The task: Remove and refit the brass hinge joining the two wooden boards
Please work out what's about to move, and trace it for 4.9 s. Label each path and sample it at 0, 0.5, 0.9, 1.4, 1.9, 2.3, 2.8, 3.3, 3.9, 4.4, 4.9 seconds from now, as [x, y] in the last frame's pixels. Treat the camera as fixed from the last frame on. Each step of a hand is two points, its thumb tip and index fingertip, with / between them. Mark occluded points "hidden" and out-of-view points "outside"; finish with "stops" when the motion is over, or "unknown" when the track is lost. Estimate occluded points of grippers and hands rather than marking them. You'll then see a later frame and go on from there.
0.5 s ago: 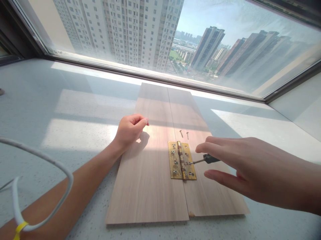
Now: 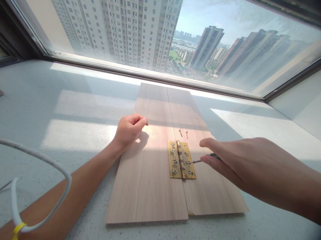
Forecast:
black-handled screwdriver: [207, 158] [208, 159] [127, 200] [127, 200] [127, 200] [127, 200] [174, 180] [223, 158] [210, 166] [208, 176] [211, 177]
small metal screw: [189, 162] [189, 162] [188, 163] [188, 163] [195, 145] [182, 134] stops

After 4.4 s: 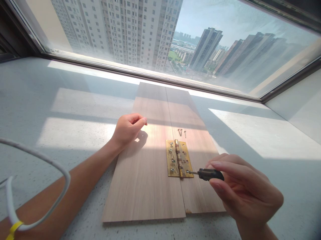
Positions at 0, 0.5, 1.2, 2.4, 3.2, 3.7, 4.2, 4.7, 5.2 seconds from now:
black-handled screwdriver: [206, 174] [208, 175] [217, 184] [207, 179] [209, 177] [209, 187] [209, 176] stops
right hand: [209, 177]/[215, 166] [217, 180]/[214, 168] [221, 193]/[218, 190] [216, 191]/[217, 174] [224, 186]/[206, 172] [228, 189]/[202, 196] [224, 186]/[210, 172] [220, 184]/[222, 171] [226, 180]/[211, 168]

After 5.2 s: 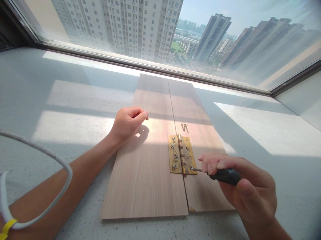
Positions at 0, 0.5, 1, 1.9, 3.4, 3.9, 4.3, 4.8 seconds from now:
black-handled screwdriver: [217, 175] [222, 175] [216, 175] [219, 175] [217, 174] [217, 171] [218, 169] [223, 169]
right hand: [238, 181]/[221, 167] [235, 165]/[215, 184] [235, 189]/[224, 165] [250, 180]/[216, 174] [221, 186]/[226, 166] [226, 182]/[221, 158] [229, 175]/[232, 165] [249, 175]/[221, 168]

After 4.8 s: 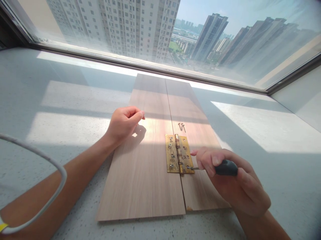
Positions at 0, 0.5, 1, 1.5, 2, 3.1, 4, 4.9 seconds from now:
black-handled screwdriver: [218, 168] [221, 171] [212, 174] [220, 175] [213, 171] [217, 176] [211, 176] [208, 175]
right hand: [243, 173]/[216, 167] [245, 177]/[223, 170] [236, 184]/[218, 169] [242, 190]/[220, 176] [238, 185]/[226, 164] [243, 192]/[228, 171] [232, 184]/[220, 170] [190, 167]/[209, 184]

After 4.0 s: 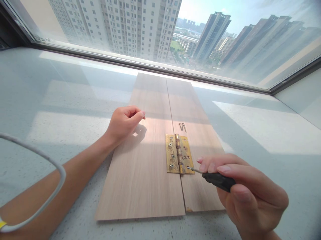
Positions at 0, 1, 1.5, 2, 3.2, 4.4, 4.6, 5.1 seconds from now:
black-handled screwdriver: [211, 177] [208, 176] [201, 176] hidden [206, 173] [201, 176] [201, 176] [209, 170]
right hand: [233, 186]/[221, 171] [190, 167]/[209, 185] [189, 168]/[204, 183] unknown

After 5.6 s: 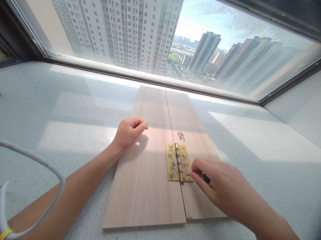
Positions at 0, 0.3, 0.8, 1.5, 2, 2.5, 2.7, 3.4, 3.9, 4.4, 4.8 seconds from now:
black-handled screwdriver: [206, 178] [210, 141] [197, 132] [191, 134] [174, 141] [182, 142] [176, 139] [179, 141] [185, 136] [185, 144] [183, 142]
small metal screw: [190, 175] [197, 147] [186, 138] hidden hidden hidden hidden hidden hidden hidden hidden
right hand: [193, 170]/[199, 180] [199, 141]/[196, 143] [187, 135]/[188, 138] [193, 124]/[190, 128] [174, 131]/[175, 131] [178, 134]/[182, 143] [179, 134]/[175, 134] [179, 132]/[177, 141] [176, 133]/[195, 148] [183, 145]/[196, 151] [179, 146]/[196, 151]

